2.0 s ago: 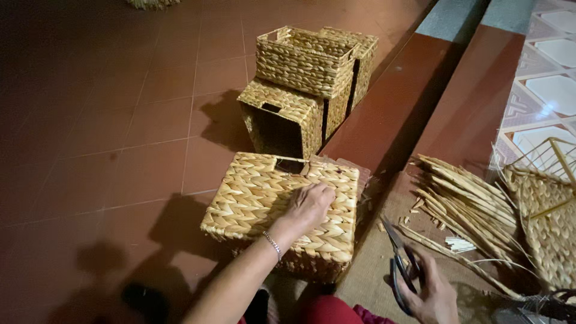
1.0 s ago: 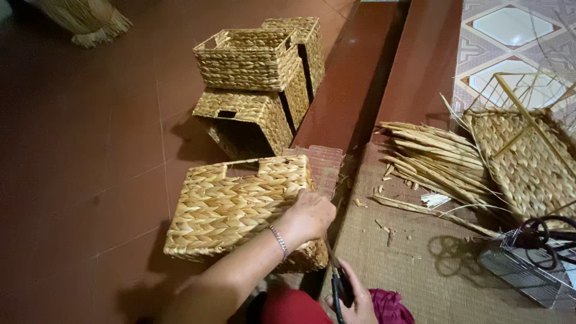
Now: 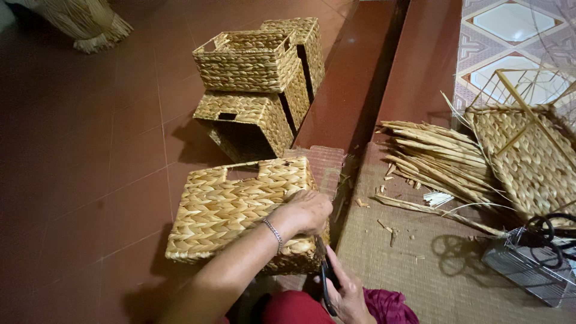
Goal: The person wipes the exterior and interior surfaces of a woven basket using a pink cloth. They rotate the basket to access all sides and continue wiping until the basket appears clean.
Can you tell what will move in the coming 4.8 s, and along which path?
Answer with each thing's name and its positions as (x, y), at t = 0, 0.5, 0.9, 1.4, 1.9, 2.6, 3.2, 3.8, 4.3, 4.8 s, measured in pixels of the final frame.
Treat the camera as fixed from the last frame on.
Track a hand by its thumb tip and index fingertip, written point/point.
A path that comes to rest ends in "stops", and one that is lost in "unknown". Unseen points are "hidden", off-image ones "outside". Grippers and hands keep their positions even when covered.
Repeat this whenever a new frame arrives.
woven rectangular basket: (245, 214) (240, 218) (249, 222) (238, 223) (236, 222) (240, 237) (219, 292) (237, 280) (235, 285) (228, 291)
pink cloth: (389, 307) (389, 307) (352, 274) (286, 214) (298, 166) (252, 258) (211, 237) (216, 231) (258, 193) (280, 218)
black-handled scissors: (325, 272) (413, 273) (404, 291) stops
left hand: (314, 220)/(314, 220) (237, 214)/(231, 195) (184, 223)/(169, 214) (181, 229)/(177, 218) (179, 232)/(174, 221) (185, 272)/(175, 256) outside/(155, 315) (183, 321)/(168, 301) (178, 323)/(162, 303) (178, 316)/(171, 298)
right hand: (323, 277)/(329, 248) (392, 287)/(402, 269) (374, 261)/(381, 245) (279, 237)/(280, 209) (299, 166)/(301, 156) (225, 298)/(206, 284) (219, 250)/(202, 234) (225, 226)/(217, 213) (263, 210)/(248, 192) (292, 238)/(279, 213)

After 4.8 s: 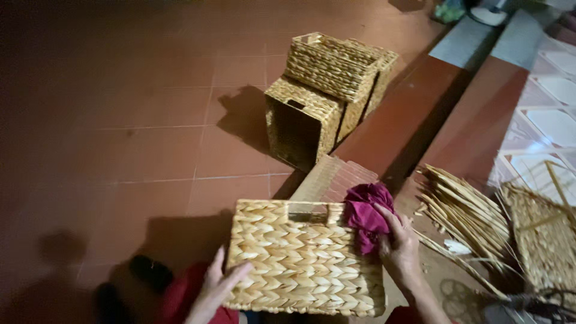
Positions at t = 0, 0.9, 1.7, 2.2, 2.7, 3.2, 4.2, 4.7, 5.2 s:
woven rectangular basket: (304, 259) (386, 242) (389, 255) (382, 259) (405, 266) (410, 270) (416, 268) (416, 267) (421, 269)
pink cloth: (369, 214) outside outside (460, 287) outside (460, 313) (459, 307) (397, 304) (351, 223)
left hand: (247, 265)/(233, 247) (312, 240)/(305, 215) (310, 214)/(315, 211) (303, 220)/(304, 218) (318, 229)/(321, 216) (329, 230)/(329, 218) (330, 231)/(332, 222) (325, 220)/(336, 222) (326, 242)/(329, 229)
right hand: (383, 235)/(380, 209) outside outside (463, 302)/(463, 291) outside outside/(459, 306) (445, 320)/(459, 306) (401, 296)/(401, 285) (361, 244)/(349, 220)

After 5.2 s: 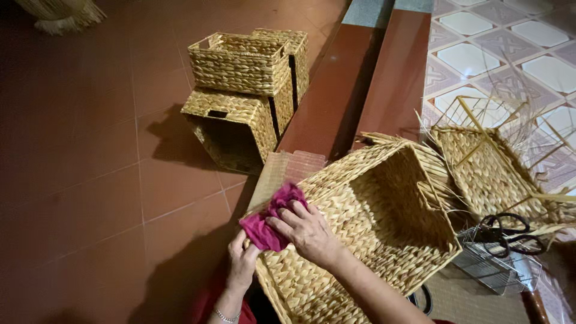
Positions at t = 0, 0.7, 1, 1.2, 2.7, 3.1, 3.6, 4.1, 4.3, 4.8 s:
woven rectangular basket: (356, 234) (338, 234) (343, 230) (352, 228) (347, 224) (347, 220) (354, 212) (350, 227) (345, 226) (353, 237)
pink cloth: (273, 216) (389, 140) (344, 176) (309, 197) (277, 213) (334, 184) (271, 226) (324, 226) (303, 310) (350, 292)
left hand: (260, 242)/(261, 228) (254, 245)/(259, 228) (253, 246)/(259, 229) (255, 242)/(258, 229) (254, 235)/(254, 221) (256, 239)/(259, 222) (262, 212)/(271, 205) (254, 217)/(263, 212) (258, 212)/(260, 210) (271, 221)/(269, 216)
right hand: (289, 233)/(269, 215) (398, 159)/(389, 145) (347, 185)/(341, 178) (313, 208)/(301, 197) (266, 235)/(261, 226) (320, 185)/(332, 163) (286, 246)/(281, 233) (323, 225)/(330, 227) (300, 318)/(306, 295) (363, 299)/(354, 285)

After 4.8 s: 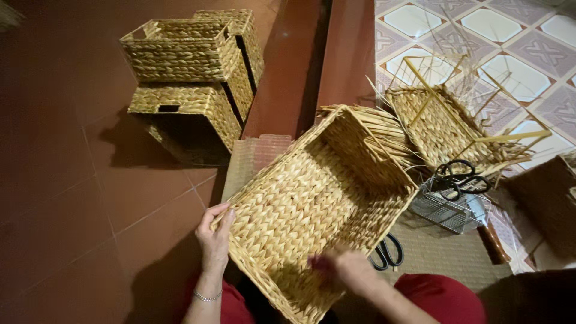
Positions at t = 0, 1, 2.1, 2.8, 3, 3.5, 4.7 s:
woven rectangular basket: (315, 212) (314, 205) (299, 167) (312, 169) (313, 175) (317, 170) (330, 173)
pink cloth: (322, 265) (277, 173) (324, 213) (386, 151) (349, 152) (266, 211) (232, 216)
left hand: (231, 211)/(228, 206) (231, 228)/(227, 222) (221, 209)/(193, 199) (239, 202)/(225, 196) (238, 204)/(225, 196) (239, 206)/(225, 198) (243, 224)/(256, 219)
right hand: (335, 268)/(325, 257) (275, 180)/(270, 172) (341, 170)/(340, 161) (369, 154)/(375, 137) (348, 163)/(352, 138) (279, 208)/(263, 196) (245, 234)/(227, 207)

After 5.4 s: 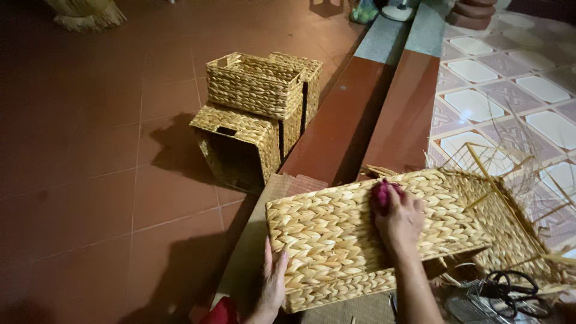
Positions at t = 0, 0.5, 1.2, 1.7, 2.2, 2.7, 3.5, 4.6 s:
woven rectangular basket: (369, 236) (368, 234) (365, 232) (362, 235) (356, 236) (367, 234) (379, 249) (383, 285)
pink cloth: (385, 195) (282, 225) (284, 221) (329, 250) (499, 239) (514, 220) outside outside
left hand: (282, 254)/(271, 238) (275, 252)/(269, 237) (264, 250)/(263, 248) (278, 248)/(264, 243) (283, 249)/(272, 243) (264, 260)/(269, 251) (280, 225)/(289, 199) (286, 254)/(269, 203)
right hand: (374, 206)/(389, 187) (305, 229)/(291, 212) (300, 233)/(288, 214) (347, 263)/(335, 244) (495, 231)/(495, 224) (504, 215)/(507, 202) outside/(324, 314) outside/(297, 299)

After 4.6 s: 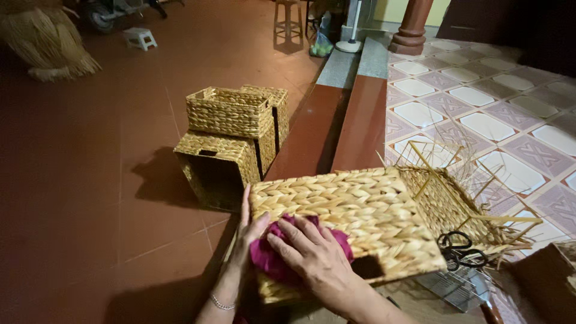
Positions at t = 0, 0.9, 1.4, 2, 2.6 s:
woven rectangular basket: (342, 229) (329, 231) (324, 221) (305, 220) (291, 221)
pink cloth: (292, 250) (419, 218) (414, 238) (367, 216) (361, 253)
left hand: (269, 216)/(253, 185) (262, 207)/(248, 177) (279, 224)/(265, 199) (233, 213)/(229, 197) (218, 211)/(215, 199)
right hand: (302, 254)/(277, 229) (405, 233)/(420, 212) (405, 238)/(399, 229) (376, 217)/(373, 204) (370, 260)/(367, 244)

